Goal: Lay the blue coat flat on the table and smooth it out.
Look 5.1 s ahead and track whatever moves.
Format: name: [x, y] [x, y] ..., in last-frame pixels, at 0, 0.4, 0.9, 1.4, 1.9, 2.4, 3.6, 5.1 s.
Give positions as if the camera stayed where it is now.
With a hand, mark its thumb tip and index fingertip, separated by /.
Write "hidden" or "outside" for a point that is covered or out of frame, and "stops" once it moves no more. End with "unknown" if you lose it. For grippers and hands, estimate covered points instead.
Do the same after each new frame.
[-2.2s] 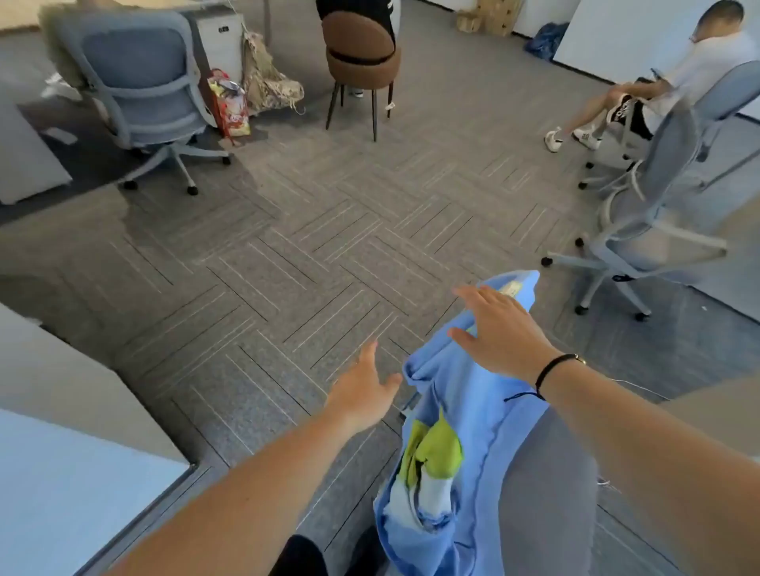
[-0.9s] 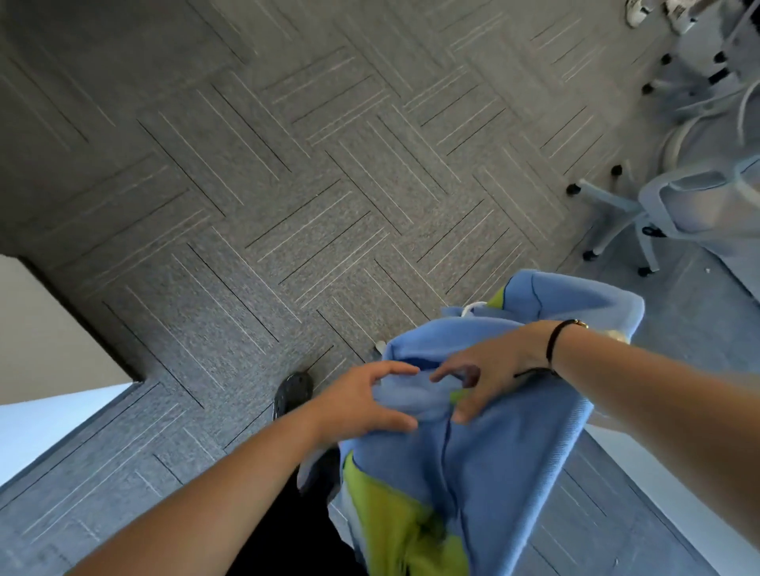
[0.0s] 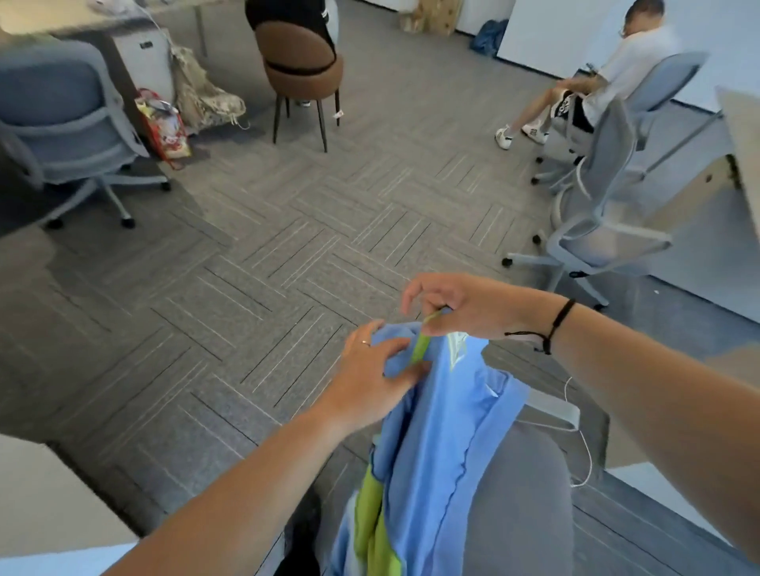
blue hooded coat with green and white stripes: [427, 457] [429, 488] [416, 516] outside outside hidden hidden outside
left hand: [426, 363]/[421, 364] [428, 391]/[467, 404] [380, 375]/[430, 403] outside unknown
right hand: [424, 330]/[404, 314] [474, 403]/[488, 384] [518, 360]/[588, 360] unknown

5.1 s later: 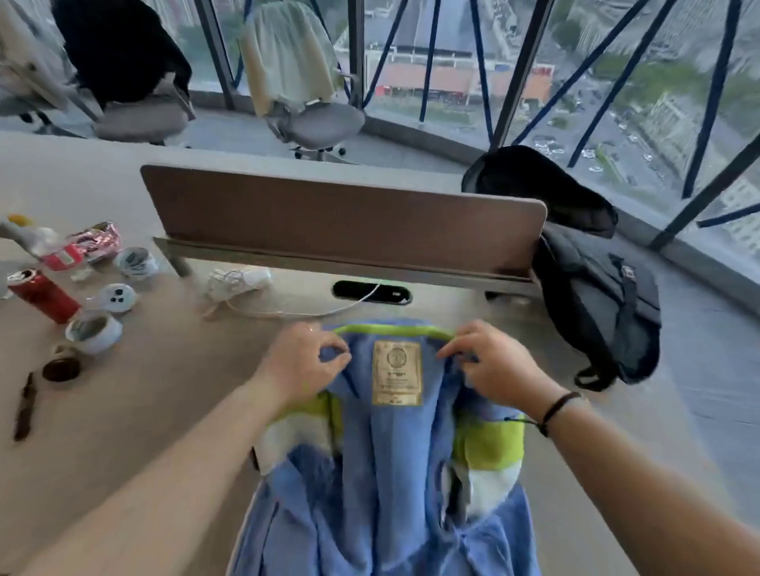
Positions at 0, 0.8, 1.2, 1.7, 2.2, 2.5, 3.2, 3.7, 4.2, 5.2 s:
blue hooded coat with green and white stripes: [392, 487] [384, 452] [400, 432] [402, 446] [390, 453] [370, 450] [336, 450] [313, 461] [325, 474] [373, 480]
left hand: [349, 356]/[349, 354] [367, 401]/[362, 356] [377, 372]/[374, 327] [362, 497]/[341, 455] [306, 474]/[290, 442] [277, 463]/[270, 428] [150, 489]/[151, 466] [126, 507]/[132, 494] [283, 539]/[291, 536] outside/[184, 551]
right hand: [464, 359]/[439, 356] [419, 403]/[433, 380] [429, 367]/[439, 342] [423, 486]/[437, 448] [406, 486]/[421, 445] [361, 475]/[388, 435] [162, 515]/[180, 470] [174, 501]/[193, 493] [310, 496]/[313, 504] [372, 560]/[356, 570]

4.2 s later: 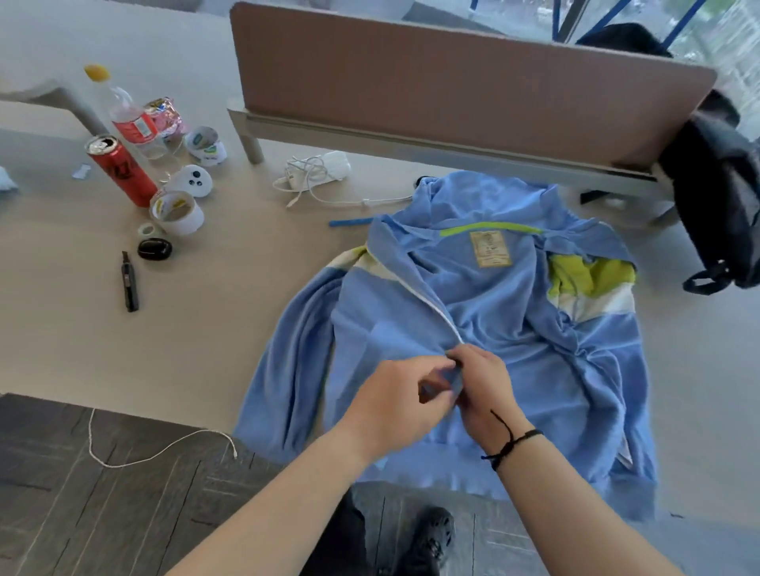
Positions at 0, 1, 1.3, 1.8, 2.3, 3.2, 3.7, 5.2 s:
blue hooded coat with green and white stripes: [475, 338] [490, 358] [490, 353] [479, 345] [421, 311] [443, 313] [473, 309] [490, 296]
left hand: [446, 389]/[455, 387] [321, 428]/[315, 407] [330, 426]/[317, 405] [268, 369]/[261, 342] [180, 315]/[179, 292] [297, 297]/[284, 282] [390, 267]/[389, 248] [446, 252]/[439, 227]
right hand: [447, 362]/[459, 366] [491, 423]/[478, 429] [501, 426]/[506, 413] [405, 362]/[409, 347] [294, 345]/[299, 297] [346, 294]/[356, 269] [414, 283]/[420, 251] [478, 227]/[482, 240]

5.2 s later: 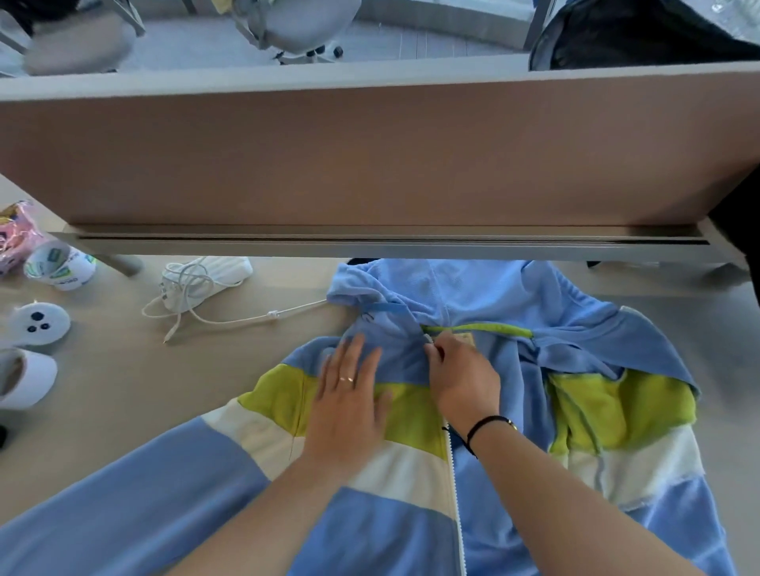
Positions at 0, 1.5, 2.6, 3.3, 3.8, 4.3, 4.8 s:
blue hooded coat with green and white stripes: [457, 469] [433, 518] outside outside outside outside outside
left hand: [386, 392]/[374, 351] [329, 544]/[311, 476] outside outside outside outside outside
right hand: [432, 341]/[441, 362] outside/[402, 524] outside outside outside outside outside

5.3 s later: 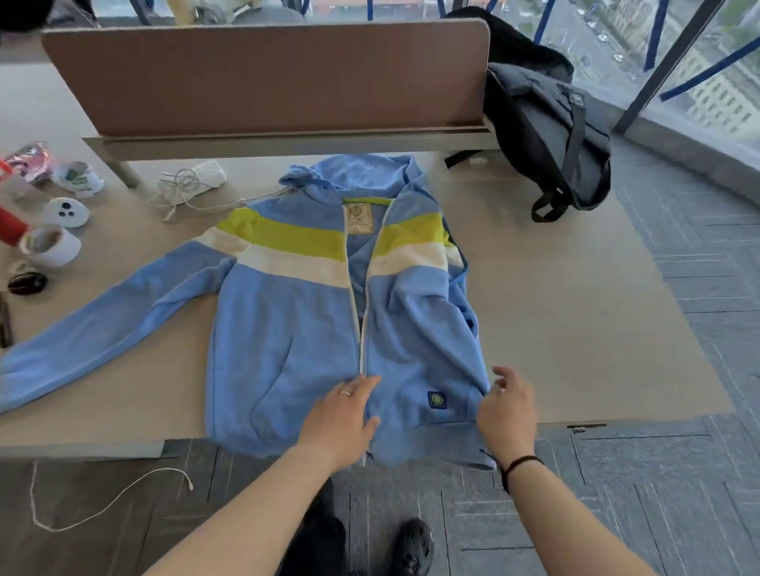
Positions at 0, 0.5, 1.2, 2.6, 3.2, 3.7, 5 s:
blue hooded coat with green and white stripes: [354, 315] [356, 318] [387, 306] [409, 305] [363, 317] [356, 322] [350, 310]
left hand: [376, 412]/[373, 370] [382, 398]/[375, 355] [509, 319]/[497, 277] [481, 356]/[449, 321] [355, 407]/[336, 395] [249, 422]/[219, 410] [365, 381]/[355, 362]
right hand: [493, 399]/[490, 375] [459, 413]/[477, 425] [614, 343]/[635, 351] [555, 348]/[553, 305] [407, 422]/[410, 379] [429, 437]/[419, 389] [401, 430]/[393, 388]

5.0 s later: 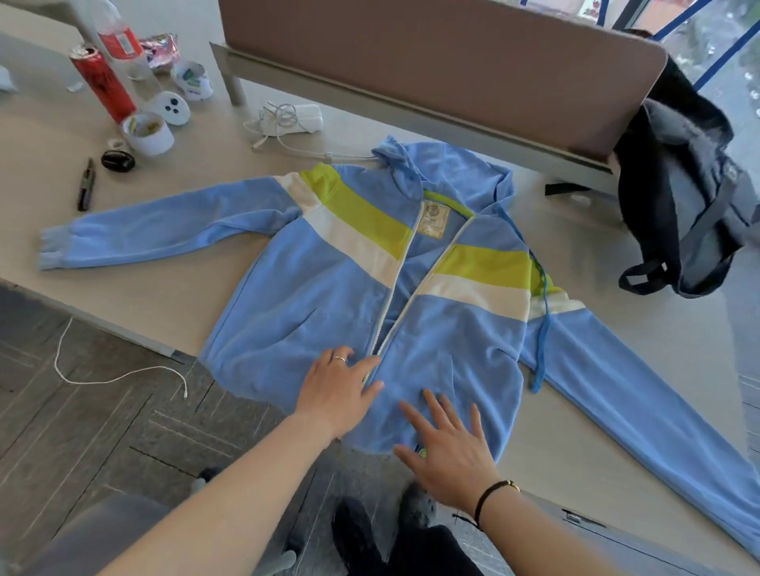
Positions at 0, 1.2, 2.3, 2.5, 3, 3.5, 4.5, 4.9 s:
blue hooded coat with green and white stripes: [392, 303] [410, 278] [408, 260] [409, 259] [406, 264] [407, 260] [399, 288] [399, 287]
left hand: [380, 379]/[377, 355] [435, 199]/[411, 203] [426, 194]/[429, 177] [423, 193]/[425, 175] [392, 255]/[390, 234] [388, 254]/[390, 230] [288, 431]/[314, 372] [300, 424]/[326, 371]
right hand: [397, 443]/[404, 397] [475, 223]/[475, 228] [435, 209]/[449, 191] [433, 209]/[448, 197] [406, 280]/[431, 261] [418, 276]/[440, 257] [395, 455]/[413, 413] [391, 446]/[391, 406]

